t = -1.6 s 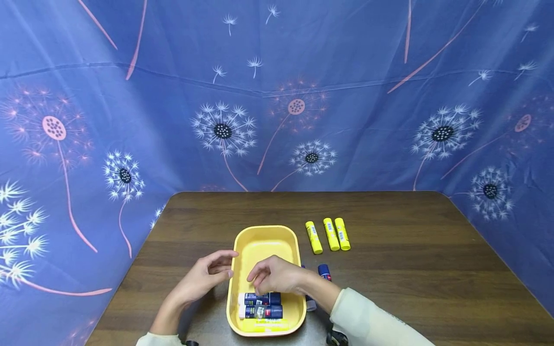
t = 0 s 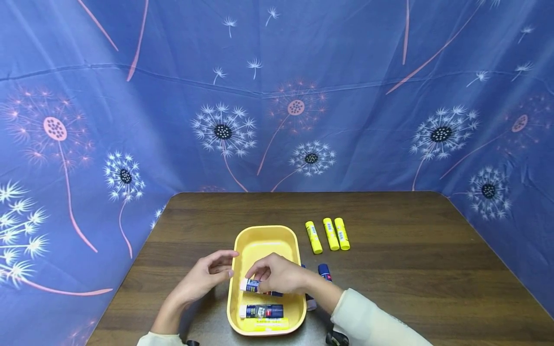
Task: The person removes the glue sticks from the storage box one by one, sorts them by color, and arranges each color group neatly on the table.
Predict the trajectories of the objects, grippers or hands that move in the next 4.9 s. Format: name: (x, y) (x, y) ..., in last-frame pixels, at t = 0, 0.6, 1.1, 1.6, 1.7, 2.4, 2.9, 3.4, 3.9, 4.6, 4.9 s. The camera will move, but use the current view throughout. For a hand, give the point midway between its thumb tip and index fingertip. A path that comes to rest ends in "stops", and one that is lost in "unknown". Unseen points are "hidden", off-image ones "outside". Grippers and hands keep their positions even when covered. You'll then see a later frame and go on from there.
blue glue stick: (261, 287) (297, 244) (325, 247) (348, 260) (349, 264) (347, 280) (346, 281) (342, 276) stops
right hand: (257, 290) (295, 240) (326, 241) (351, 255) (352, 259) (350, 274) (351, 275) (354, 264) (325, 242) (274, 259) (258, 280)

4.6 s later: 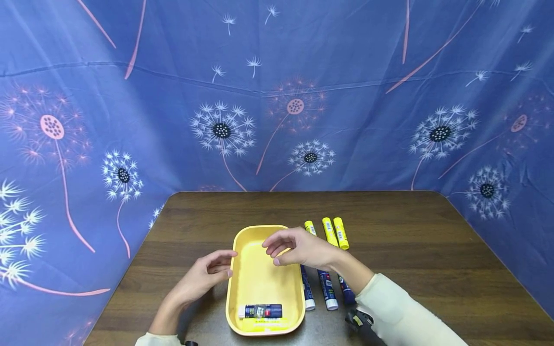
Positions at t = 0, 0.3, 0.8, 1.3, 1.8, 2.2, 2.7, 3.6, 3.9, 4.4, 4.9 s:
blue glue stick: (261, 311) (261, 311) (261, 311) (260, 311) (259, 304) (268, 285) (279, 272) (328, 258) (341, 259) (358, 262) (361, 275)
right hand: (273, 258) (257, 280) (257, 312) (256, 316) (256, 308) (263, 286) (276, 268) (330, 250) (346, 251) (365, 256) (370, 270)

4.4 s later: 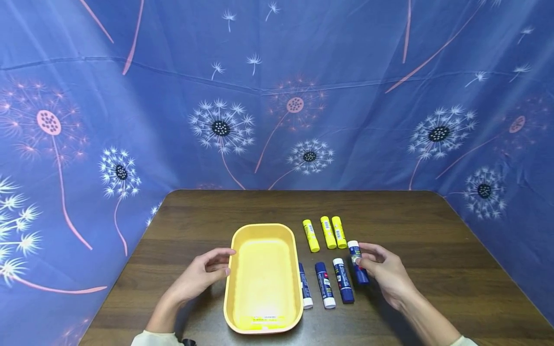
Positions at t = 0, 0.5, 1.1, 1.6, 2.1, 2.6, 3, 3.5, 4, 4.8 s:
blue glue stick: (357, 262) (361, 275) (360, 281) stops
right hand: (363, 255) (368, 269) (367, 272) (366, 272) (370, 263) (320, 248) (277, 265) (259, 291) (257, 317) (258, 327)

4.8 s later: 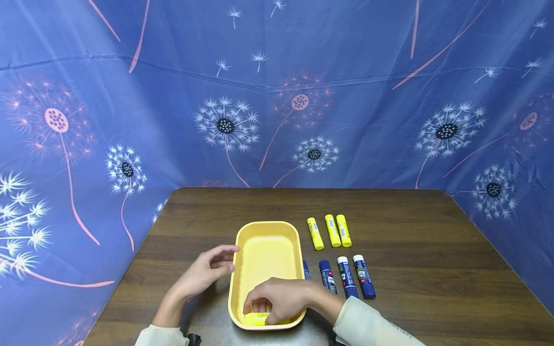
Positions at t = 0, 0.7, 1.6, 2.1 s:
yellow glue stick: (265, 318) (267, 290) (316, 227) (345, 219)
right hand: (262, 324) (262, 289) (318, 219) (350, 210)

